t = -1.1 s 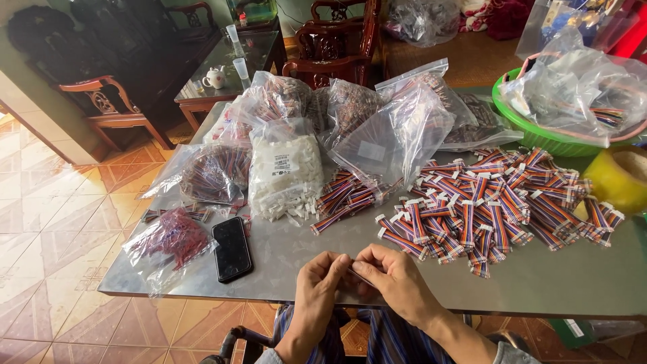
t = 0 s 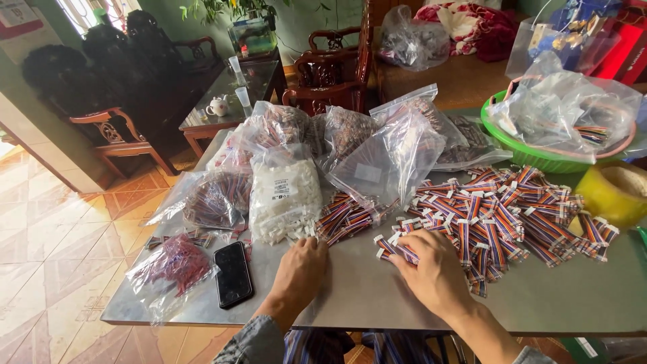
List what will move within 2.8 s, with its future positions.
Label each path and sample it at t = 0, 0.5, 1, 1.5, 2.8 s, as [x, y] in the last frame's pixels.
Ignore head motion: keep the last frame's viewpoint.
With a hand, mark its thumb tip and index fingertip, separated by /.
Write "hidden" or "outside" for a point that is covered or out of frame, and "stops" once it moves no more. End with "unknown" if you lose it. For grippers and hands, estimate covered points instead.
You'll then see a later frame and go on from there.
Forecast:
multicolored ribbon cable: hidden [332, 256] [364, 271] [359, 300] [370, 271]
left hand: [317, 255]/[321, 253] [323, 267]/[315, 247] [356, 295]/[342, 266] [354, 283]/[351, 277] [327, 258]/[319, 250]
right hand: [392, 261]/[399, 241] [366, 274]/[368, 276] [355, 285]/[354, 284] [350, 294]/[356, 301] [368, 274]/[366, 279]

